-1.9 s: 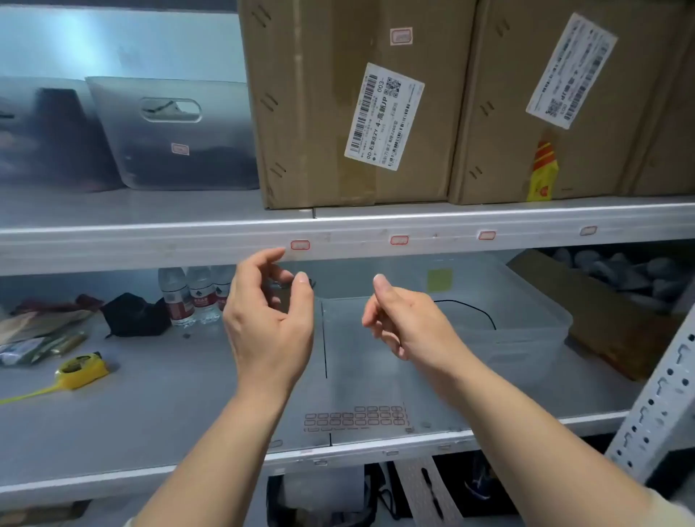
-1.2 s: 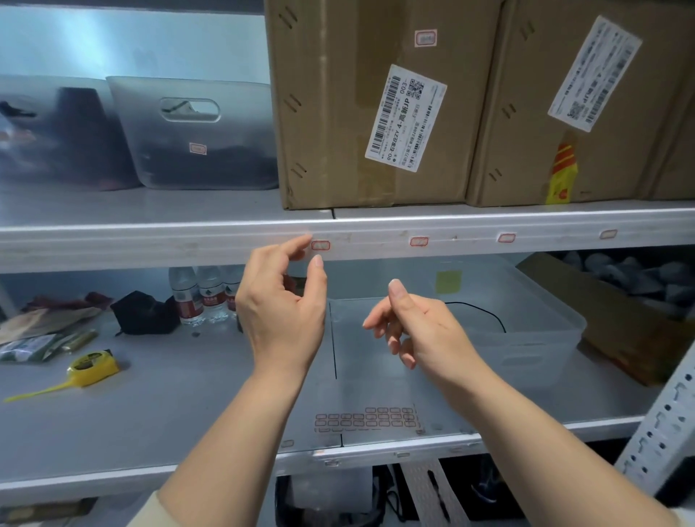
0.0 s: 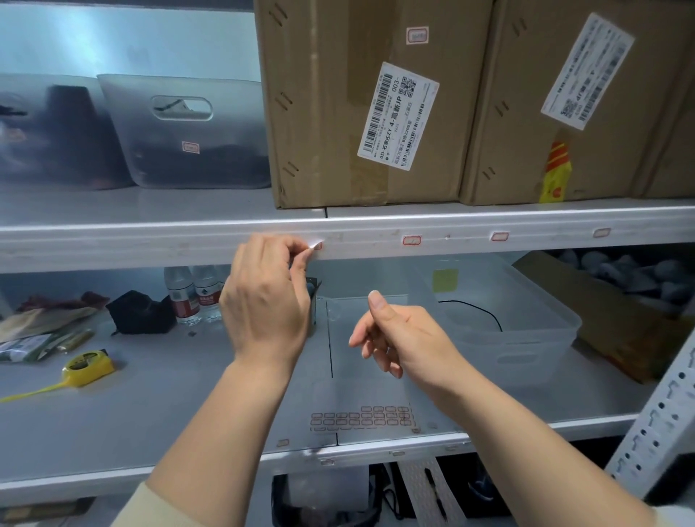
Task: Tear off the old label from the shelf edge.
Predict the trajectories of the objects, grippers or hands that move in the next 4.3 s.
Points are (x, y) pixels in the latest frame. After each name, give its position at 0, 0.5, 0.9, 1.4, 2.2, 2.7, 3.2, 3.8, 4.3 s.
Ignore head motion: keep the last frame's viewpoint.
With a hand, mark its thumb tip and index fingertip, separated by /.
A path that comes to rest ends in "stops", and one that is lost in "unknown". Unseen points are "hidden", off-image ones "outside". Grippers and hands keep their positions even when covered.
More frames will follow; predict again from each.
small red-bordered label: (317, 246) (318, 246) (320, 246) (408, 282) (432, 277) (436, 275) (433, 281) (444, 285) (445, 282)
left hand: (300, 244)/(295, 254) (304, 252)/(301, 251) (309, 248)/(299, 267) (406, 284)/(379, 284) (421, 277)/(420, 274) (427, 273)/(424, 281) (400, 256)/(396, 234) (411, 234)/(408, 240) (419, 242)/(413, 252)
right hand: (371, 290)/(348, 341) (371, 292)/(354, 341) (374, 293)/(365, 340) (411, 286)/(404, 281) (432, 283)/(435, 285) (441, 276)/(441, 274) (441, 280)/(441, 279) (446, 283)/(448, 283) (449, 282)/(452, 282)

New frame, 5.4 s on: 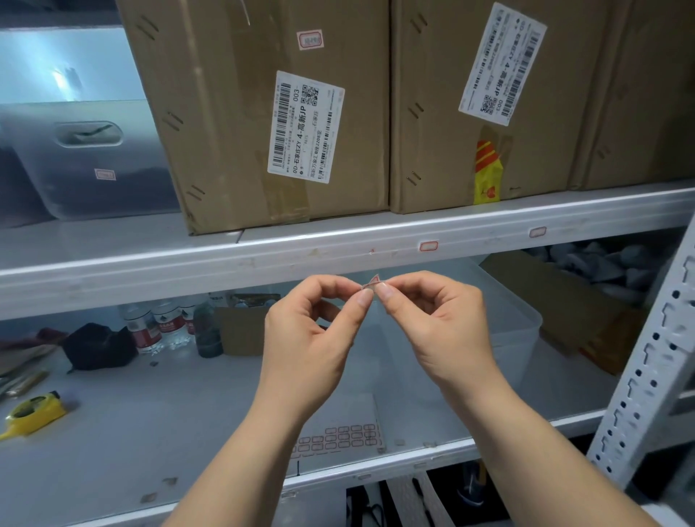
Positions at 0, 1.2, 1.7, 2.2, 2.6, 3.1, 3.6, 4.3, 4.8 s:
small red-bordered label: (372, 285) (417, 291) (455, 289) (457, 287) (461, 285) (452, 281) (455, 280) stops
small red-bordered label: (428, 246) (428, 246) (428, 246) (428, 246) (431, 245) (432, 247) (442, 256) (454, 267) hidden
left hand: (365, 294)/(363, 294) (387, 278)/(390, 272) (418, 262)/(416, 243) (422, 246)/(423, 245) (434, 240)/(425, 250) (430, 243)/(420, 254) (436, 254)/(430, 259) (450, 274)/(447, 279) (441, 276)/(445, 283)
right hand: (381, 286)/(378, 289) (423, 290)/(416, 289) (458, 290)/(452, 286) (458, 285)/(455, 288) (464, 281)/(458, 283) (458, 278)/(452, 281) (462, 280)/(456, 281) (459, 273)/(457, 272) (455, 281)/(457, 280)

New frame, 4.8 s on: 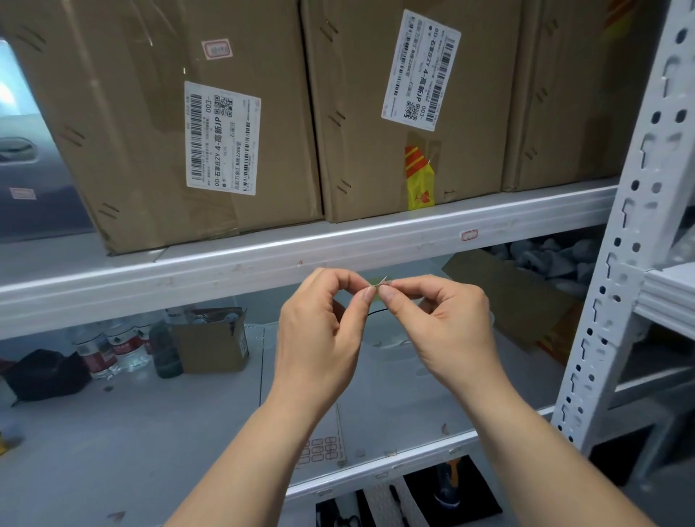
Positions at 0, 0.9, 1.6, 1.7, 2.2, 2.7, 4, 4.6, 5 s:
small red-bordered label: (382, 284) (433, 275) (478, 271) (478, 271) (481, 272) (479, 273) (478, 275) (481, 274) (482, 265)
left hand: (367, 286)/(369, 293) (404, 269)/(411, 258) (457, 251)/(456, 228) (457, 251)/(456, 228) (470, 245)/(470, 238) (468, 235)/(464, 239) (466, 225)/(454, 245) (473, 233)/(462, 242) (464, 237)/(453, 245)
right hand: (383, 290)/(384, 289) (438, 273)/(435, 273) (483, 269)/(481, 268) (484, 268)/(482, 269) (482, 270)/(480, 268) (483, 270)/(480, 272) (484, 272)/(480, 273) (485, 270)/(483, 276) (488, 263)/(484, 264)

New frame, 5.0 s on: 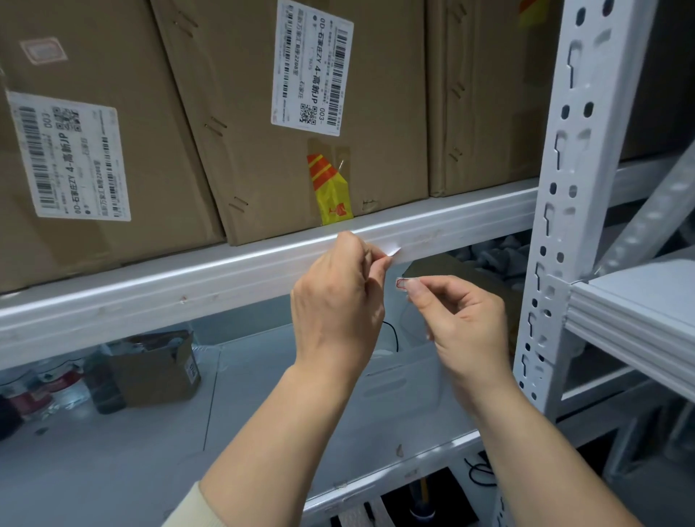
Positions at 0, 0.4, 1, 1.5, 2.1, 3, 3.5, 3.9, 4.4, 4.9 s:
small red-bordered label: (403, 284) (395, 285) (312, 306) (261, 332) (169, 396) (68, 478) (83, 525) outside outside outside
small red-bordered label: (393, 252) (379, 272) (309, 305) hidden hidden hidden hidden hidden hidden hidden
left hand: (379, 253)/(364, 265) (361, 276)/(331, 292) (304, 313)/(259, 321) (248, 335)/(201, 358) (160, 393)/(84, 429) (70, 481)/(64, 494) outside outside outside outside
right hand: (409, 281)/(405, 282) (407, 282)/(398, 283) (322, 309)/(320, 311) (267, 334)/(271, 334) (191, 390)/(180, 396) (73, 474)/(65, 471) (88, 520)/(88, 524) outside outside outside

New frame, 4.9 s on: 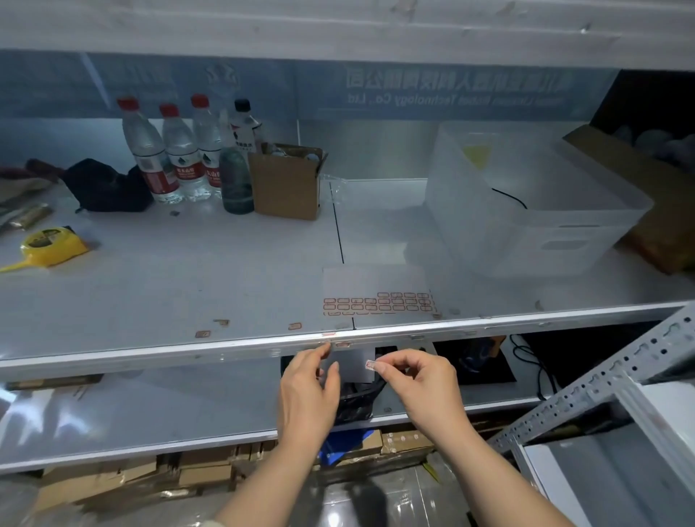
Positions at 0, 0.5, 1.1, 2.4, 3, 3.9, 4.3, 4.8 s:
small red-bordered label: (371, 365) (374, 368) (376, 365) (390, 350) (399, 357) (403, 359) (414, 361) (439, 369)
small red-bordered label: (342, 344) (342, 344) (342, 344) (377, 347) (397, 355) hidden hidden hidden
left hand: (334, 363)/(329, 341) (336, 358)/(336, 343) (339, 349)/(336, 350) (374, 351)/(374, 343) (386, 359)/(387, 346) (400, 363)/(403, 356) (411, 364)/(414, 363) (415, 360)/(407, 335)
right hand: (372, 364)/(376, 365) (376, 366)/(378, 368) (378, 363)/(381, 364) (394, 351)/(394, 350) (403, 357)/(402, 351) (407, 360)/(407, 358) (416, 362)/(417, 357) (439, 367)/(442, 363)

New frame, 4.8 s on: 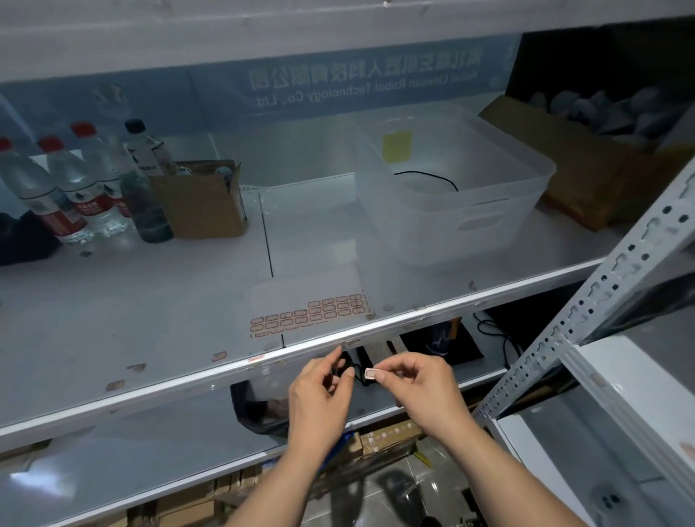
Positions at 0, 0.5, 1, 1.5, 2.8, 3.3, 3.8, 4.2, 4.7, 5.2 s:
small red-bordered label: (370, 374) (378, 369) (379, 371) (380, 371) (388, 364) (389, 365) (388, 365) (389, 366) (388, 364) (389, 353)
small red-bordered label: (350, 340) (350, 340) (350, 340) (350, 340) (351, 342) (353, 342) (354, 343) (354, 343) (360, 343) (371, 346)
left hand: (348, 368)/(339, 342) (356, 363)/(345, 339) (354, 366)/(348, 342) (357, 371)/(345, 338) (354, 353)/(353, 356) (352, 354)/(349, 358) (354, 356)/(353, 357) (354, 353)/(353, 351) (359, 353)/(361, 350) (360, 357)/(365, 343)
right hand: (371, 372)/(372, 367) (379, 368)/(380, 367) (380, 370)/(381, 368) (383, 369)/(384, 368) (390, 363)/(390, 362) (391, 363)/(391, 361) (390, 364)/(392, 363) (391, 364)/(392, 363) (387, 363)/(390, 356) (388, 352)/(388, 344)

